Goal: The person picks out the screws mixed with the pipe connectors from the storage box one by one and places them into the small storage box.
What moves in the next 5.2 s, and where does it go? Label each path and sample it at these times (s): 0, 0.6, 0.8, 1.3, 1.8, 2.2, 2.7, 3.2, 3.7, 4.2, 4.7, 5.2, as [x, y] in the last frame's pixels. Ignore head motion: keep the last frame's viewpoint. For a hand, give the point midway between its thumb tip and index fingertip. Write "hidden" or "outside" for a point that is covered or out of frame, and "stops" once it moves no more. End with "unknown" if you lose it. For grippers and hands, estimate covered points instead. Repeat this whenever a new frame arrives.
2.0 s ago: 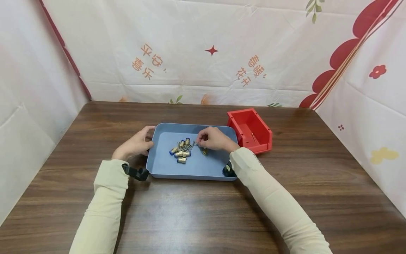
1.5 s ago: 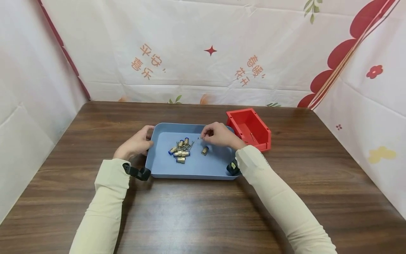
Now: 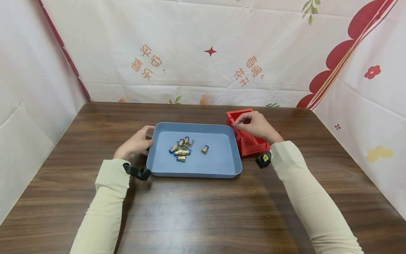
thin metal screw: [232, 126] [241, 126] [242, 126] hidden hidden hidden hidden [250, 136] stops
right hand: [243, 126] [250, 126] [251, 126] [250, 127] [246, 125] [237, 123] [221, 126] [208, 130] [200, 138] [197, 142] stops

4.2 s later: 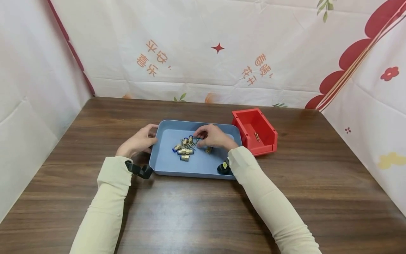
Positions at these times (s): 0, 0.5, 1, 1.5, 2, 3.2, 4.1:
thin metal screw: hidden [192, 147] [192, 147] [193, 146] [195, 144] [208, 134] [218, 125]
right hand: [202, 141] [202, 143] [203, 144] [203, 146] [204, 145] [214, 134] [225, 125]

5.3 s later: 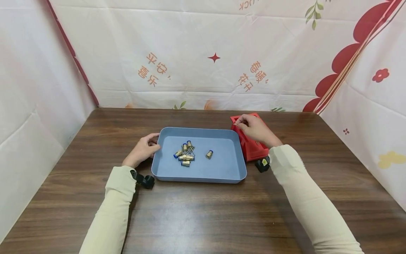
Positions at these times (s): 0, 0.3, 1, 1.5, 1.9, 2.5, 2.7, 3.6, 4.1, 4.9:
right hand: [244, 125] [250, 126] [254, 127] [250, 125] [242, 126] [225, 130] [219, 134] [200, 147] [197, 149] [200, 149]

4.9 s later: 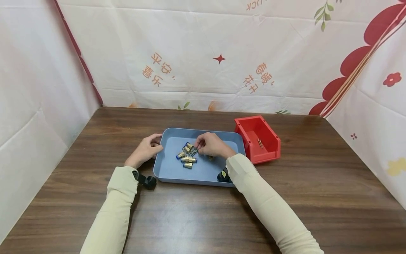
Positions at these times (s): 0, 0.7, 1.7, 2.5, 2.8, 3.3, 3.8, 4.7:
thin metal screw: [195, 150] [194, 149] [198, 142] [214, 132] [224, 129] [239, 128] [248, 130] hidden
right hand: [204, 150] [203, 150] [208, 142] [224, 132] [233, 129] [249, 128] [257, 131] [252, 126]

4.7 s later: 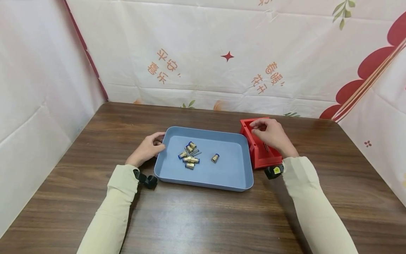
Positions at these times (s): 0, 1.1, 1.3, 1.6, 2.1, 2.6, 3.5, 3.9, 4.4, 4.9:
right hand: [259, 129] [231, 130] [226, 132] [217, 137] [207, 145] [205, 151] [205, 154] [206, 154] [206, 152] [206, 148]

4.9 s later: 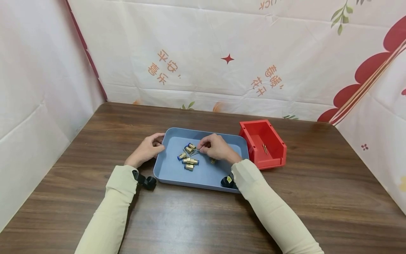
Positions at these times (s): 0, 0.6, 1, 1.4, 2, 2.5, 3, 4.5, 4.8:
thin metal screw: [197, 150] [202, 142] [211, 139] [221, 135] [237, 129] [249, 132] [254, 134] hidden hidden
right hand: [206, 150] [213, 143] [221, 140] [230, 136] [247, 131] [260, 133] [263, 135] [254, 128] [243, 129]

